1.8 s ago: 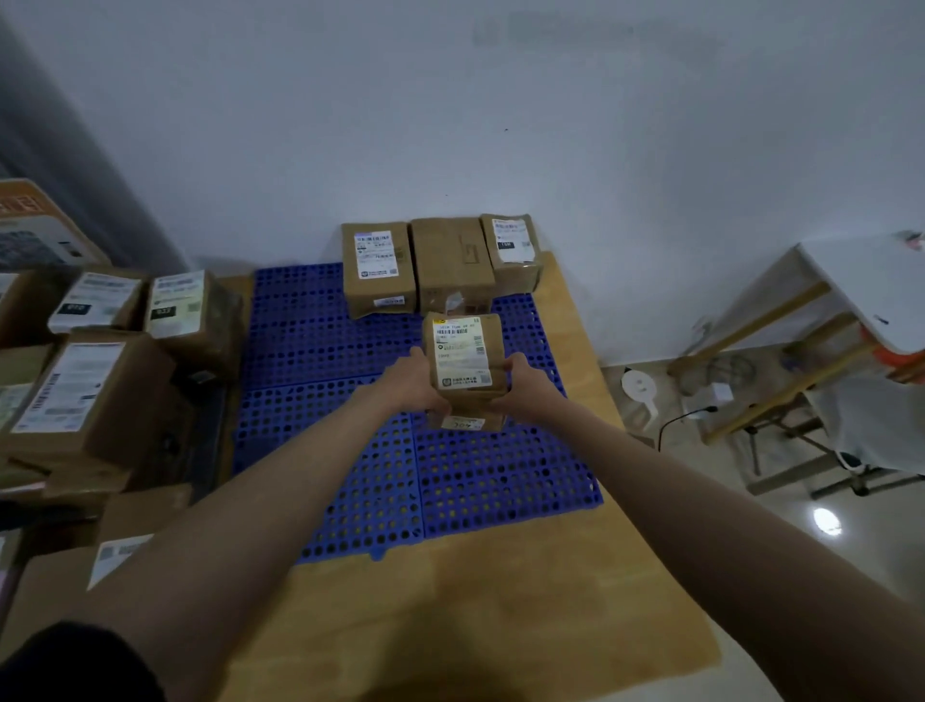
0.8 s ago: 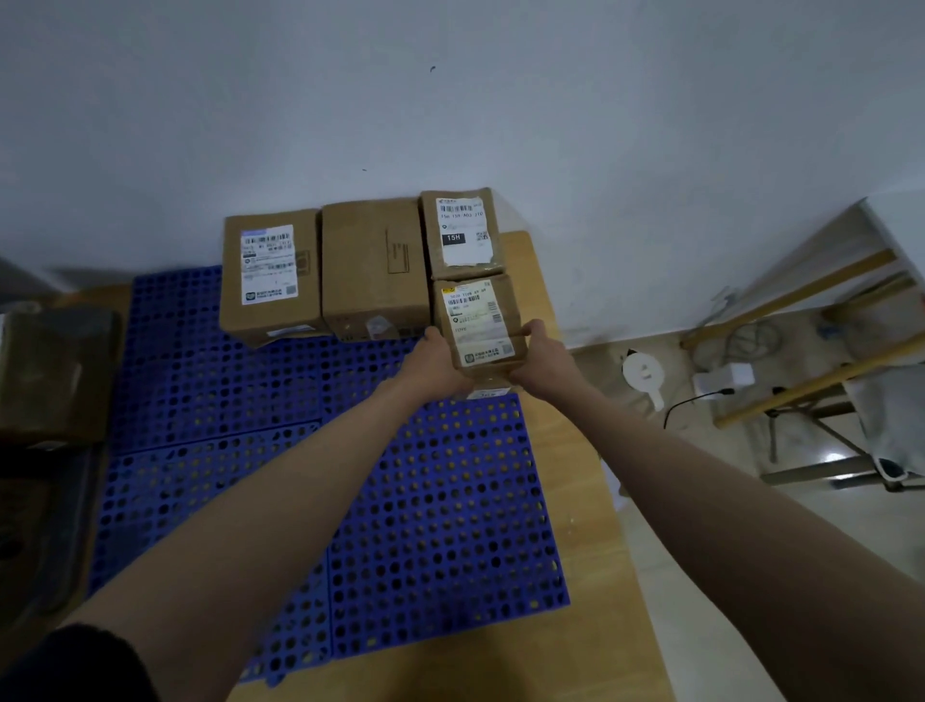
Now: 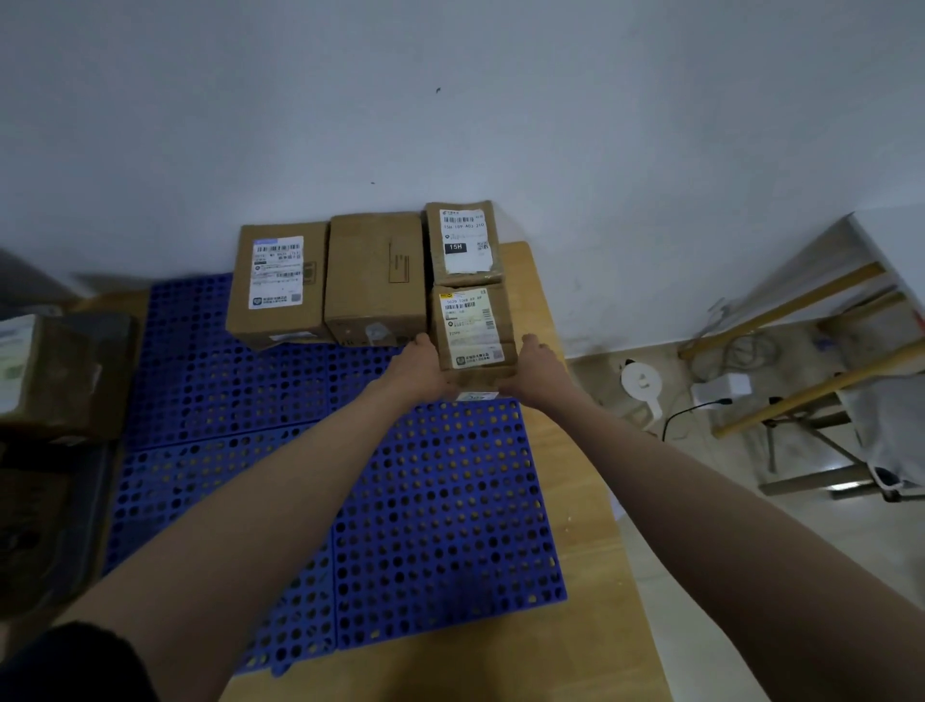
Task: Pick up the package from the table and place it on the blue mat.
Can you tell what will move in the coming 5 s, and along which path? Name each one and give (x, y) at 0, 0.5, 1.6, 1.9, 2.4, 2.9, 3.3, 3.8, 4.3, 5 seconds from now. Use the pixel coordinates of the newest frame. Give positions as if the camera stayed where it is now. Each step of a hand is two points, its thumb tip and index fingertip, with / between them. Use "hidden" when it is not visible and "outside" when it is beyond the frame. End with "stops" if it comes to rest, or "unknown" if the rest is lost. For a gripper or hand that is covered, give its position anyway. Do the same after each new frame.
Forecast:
left hand: (462, 395)/(423, 347) (343, 490)/(334, 430) outside outside outside outside outside outside unknown
right hand: (497, 390)/(521, 348) (416, 465)/(412, 421) outside outside outside outside outside outside outside outside

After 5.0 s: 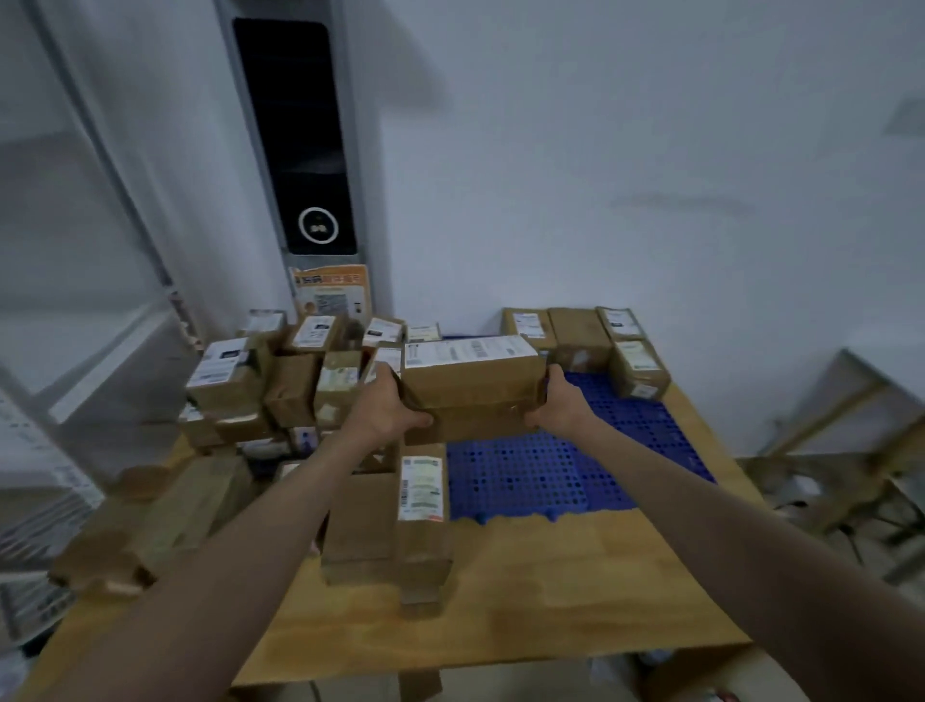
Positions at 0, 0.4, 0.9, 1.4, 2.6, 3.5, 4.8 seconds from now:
wide taped box with large white label: (471, 385) (523, 382) (514, 333) (484, 296) (472, 323) stops
left hand: (434, 419)/(401, 374) (510, 399)/(470, 369) (510, 341)/(469, 321) (474, 299)/(448, 282) (453, 334)/(439, 321) (491, 340)/(483, 327) (367, 447)/(348, 435)
right hand: (522, 415)/(542, 375) (571, 403)/(582, 377) (555, 347)/(561, 329) (515, 306)/(525, 299) (505, 321)/(506, 316) (535, 332)/(532, 322) (417, 424)/(410, 415)

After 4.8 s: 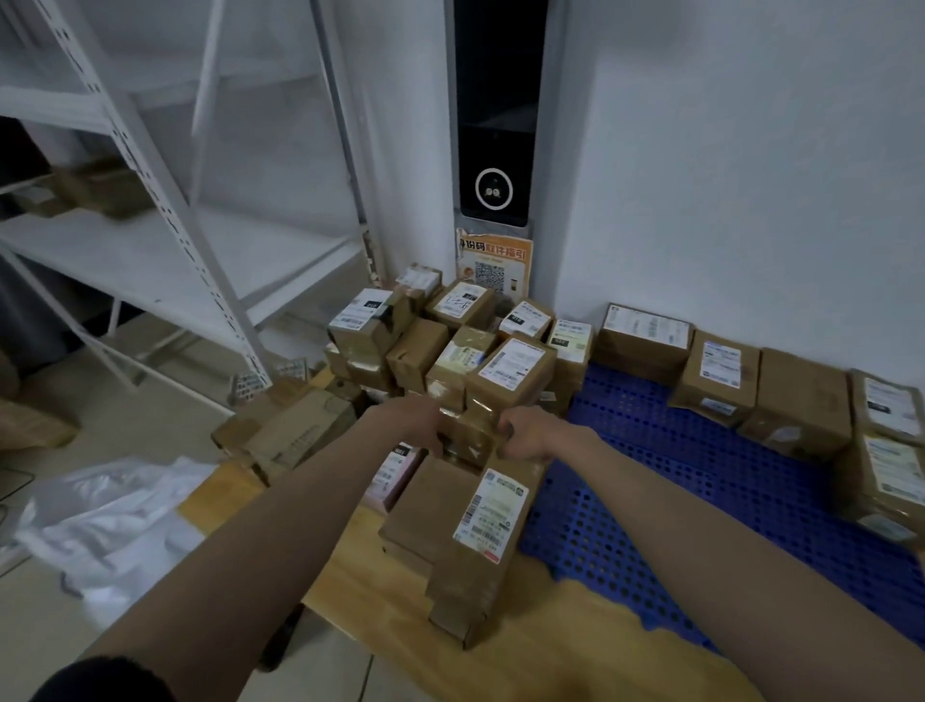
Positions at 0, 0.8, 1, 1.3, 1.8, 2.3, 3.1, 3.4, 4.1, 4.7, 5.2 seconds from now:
long narrow box with red-marked label: (487, 536) (501, 538) (505, 535) (534, 516) (595, 502) (621, 474) (605, 413) (601, 405) stops
left hand: (441, 452)/(431, 428) (459, 535)/(482, 513) (472, 530)/(496, 514) (504, 517)/(524, 497) (586, 517)/(584, 482) (644, 478)/(619, 446) (631, 413)/(597, 372) (625, 420)/(599, 378) (615, 426)/(606, 383) (623, 428)/(617, 398) (534, 440)/(528, 430)
right hand: (500, 450)/(502, 434) (490, 532)/(519, 515) (498, 536)/(534, 516) (531, 521)/(557, 510) (600, 507)/(623, 487) (637, 477)/(655, 470) (625, 412)/(633, 406) (618, 418)/(625, 402) (612, 414)/(626, 399) (665, 431)/(669, 413) (600, 451)/(598, 428)

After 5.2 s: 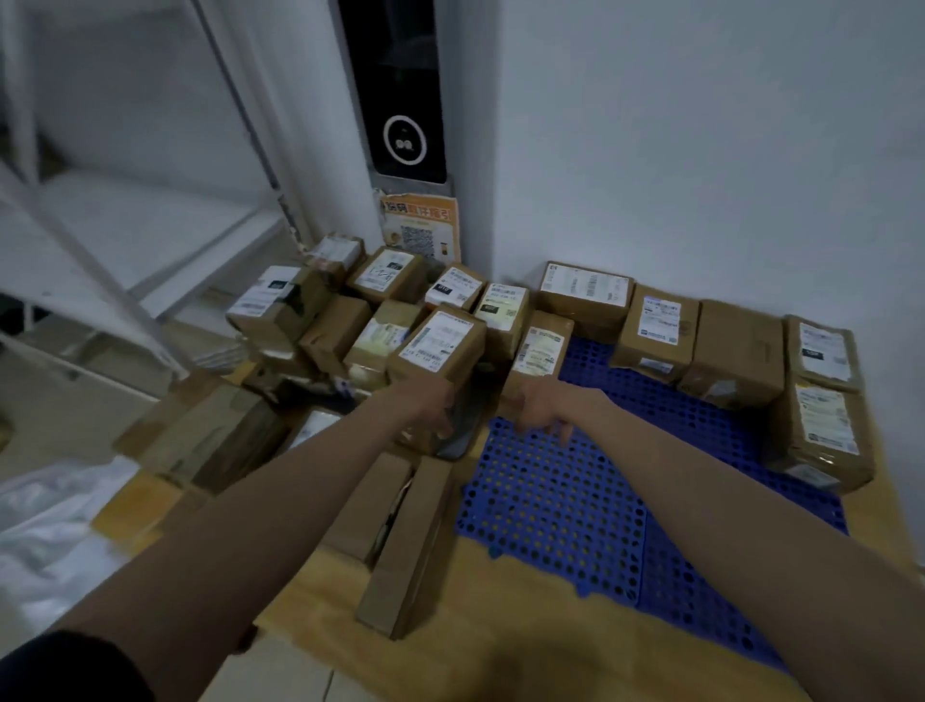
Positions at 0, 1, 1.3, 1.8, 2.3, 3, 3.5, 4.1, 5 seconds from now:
pale cardboard box with printed tape: (217, 437) (217, 437) (217, 437) (224, 448) (222, 421) (384, 487) (532, 570) (670, 606) (789, 514)
left hand: (449, 428)/(444, 416) (217, 410)/(222, 391) (173, 411)/(182, 378) (164, 472)/(166, 433) (173, 464)/(169, 422) (317, 577)/(348, 484) (498, 673)/(492, 555) outside/(645, 594) (824, 574)/(767, 504)
right hand: (519, 434)/(522, 407) (277, 452)/(298, 437) (219, 462)/(244, 448) (162, 485)/(216, 438) (176, 477)/(222, 412) (336, 536)/(391, 494) (513, 645)/(562, 596) (689, 683)/(733, 628) (798, 556)/(819, 533)

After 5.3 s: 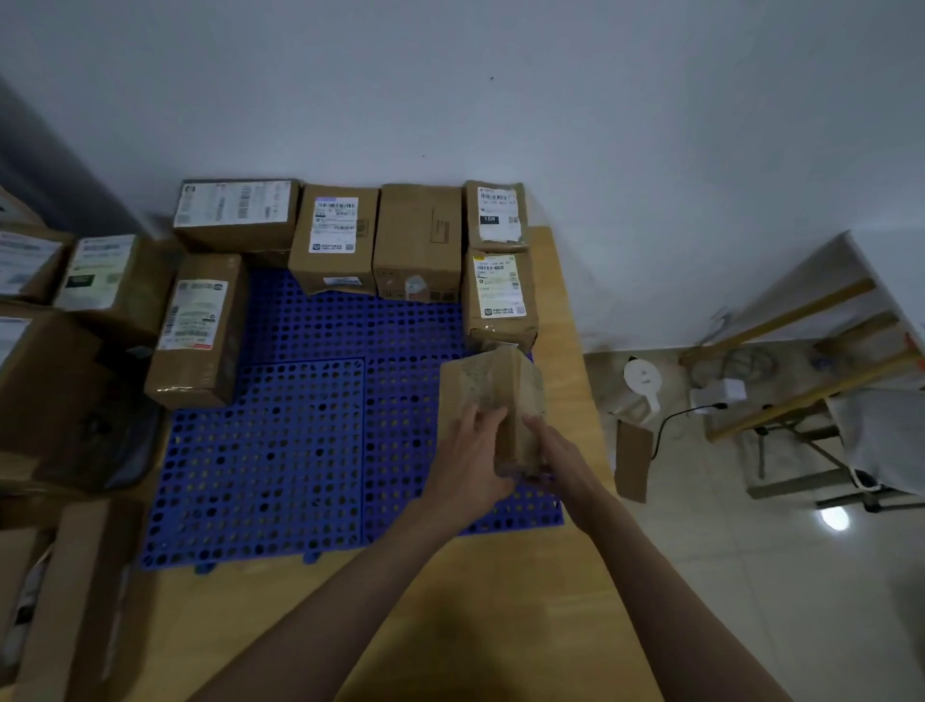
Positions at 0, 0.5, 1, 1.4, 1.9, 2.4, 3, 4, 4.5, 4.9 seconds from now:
pale cardboard box with printed tape: (491, 410) (514, 405) (510, 389) (506, 390) (508, 385) stops
left hand: (514, 473)/(500, 404) (515, 453)/(468, 414) (510, 441)/(476, 404) (503, 445)/(473, 400) (509, 438)/(483, 399) (482, 455)/(453, 406) (142, 603)/(119, 546) outside outside outside
right hand: (525, 415)/(522, 426) (519, 444)/(537, 417) (514, 427)/(534, 397) (509, 428)/(530, 399) (511, 424)/(529, 397) (533, 424)/(571, 379) (238, 539)/(220, 477) outside outside outside

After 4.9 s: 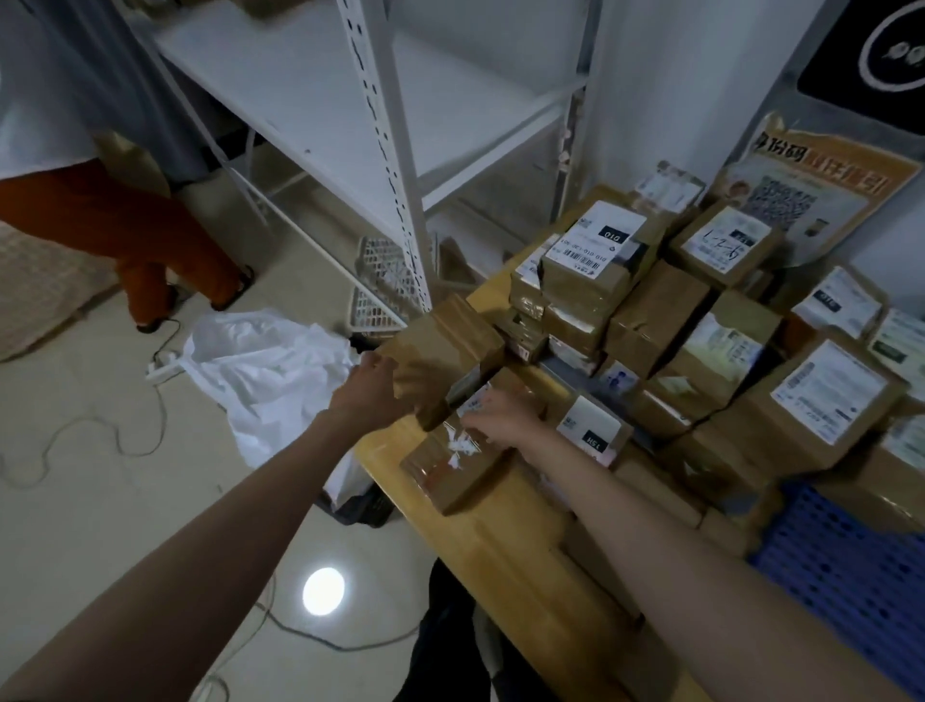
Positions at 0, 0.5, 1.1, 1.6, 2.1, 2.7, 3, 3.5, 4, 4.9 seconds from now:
plain brown box with wide tape bands: (441, 359) (445, 358) (414, 347) (470, 410) (572, 465) (782, 663) outside outside outside outside
left hand: (412, 400)/(395, 362) (425, 364)/(399, 324) (404, 353)/(375, 321) (446, 467)/(425, 381) (530, 556)/(538, 438) outside/(755, 639) outside outside outside outside
right hand: (459, 415)/(466, 412) (437, 376)/(453, 374) (422, 382)/(430, 356) (489, 462)/(510, 393) (594, 582)/(627, 517) outside outside outside outside outside

